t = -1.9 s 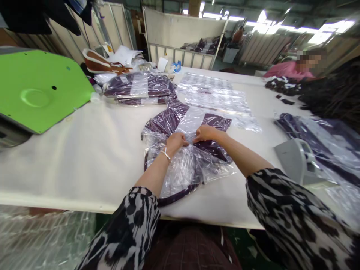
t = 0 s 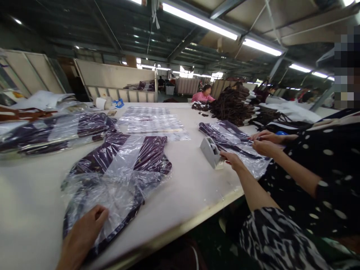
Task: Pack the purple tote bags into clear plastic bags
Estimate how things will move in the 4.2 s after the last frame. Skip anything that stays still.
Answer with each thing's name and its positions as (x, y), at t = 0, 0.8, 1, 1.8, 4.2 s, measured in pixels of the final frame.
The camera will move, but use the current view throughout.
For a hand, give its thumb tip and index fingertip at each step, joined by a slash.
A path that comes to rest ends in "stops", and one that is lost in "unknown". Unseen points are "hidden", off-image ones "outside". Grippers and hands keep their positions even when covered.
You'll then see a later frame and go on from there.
purple tote bag in clear plastic bag: (115, 178) (115, 179) (116, 179) (119, 180) (49, 107)
right hand: (220, 152)/(221, 155) (222, 161)/(223, 161) (203, 164)/(206, 169) (124, 174)/(123, 165) (83, 82)/(91, 85)

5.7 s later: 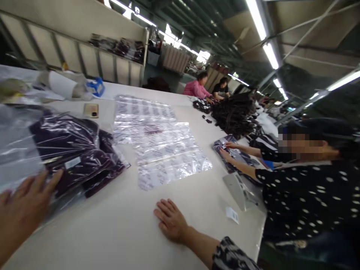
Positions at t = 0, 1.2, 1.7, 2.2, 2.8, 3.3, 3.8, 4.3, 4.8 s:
small white paper label: (232, 215) (232, 215) (232, 215) (232, 218) (237, 221) (245, 219) (248, 214) (252, 216) (253, 216)
right hand: (160, 224)/(155, 211) (166, 223)/(165, 203) (239, 218)/(234, 198) (234, 222)/(228, 209) (238, 226)/(237, 223) (251, 220)/(239, 214) (255, 221)/(249, 221) (252, 223)/(248, 215) (254, 217)/(251, 217)

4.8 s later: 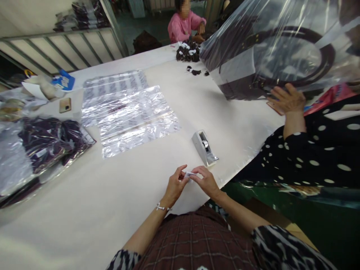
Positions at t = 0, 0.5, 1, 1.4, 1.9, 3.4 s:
left hand: (188, 178)/(187, 167) (190, 178)/(189, 170) (190, 177)/(185, 181) (190, 173)/(185, 180) (189, 166)/(187, 173) (164, 186)/(166, 186)
right hand: (190, 175)/(191, 175) (194, 171)/(193, 175) (188, 177)/(191, 178) (188, 177)/(191, 178) (191, 169)/(192, 171) (195, 137)/(196, 140)

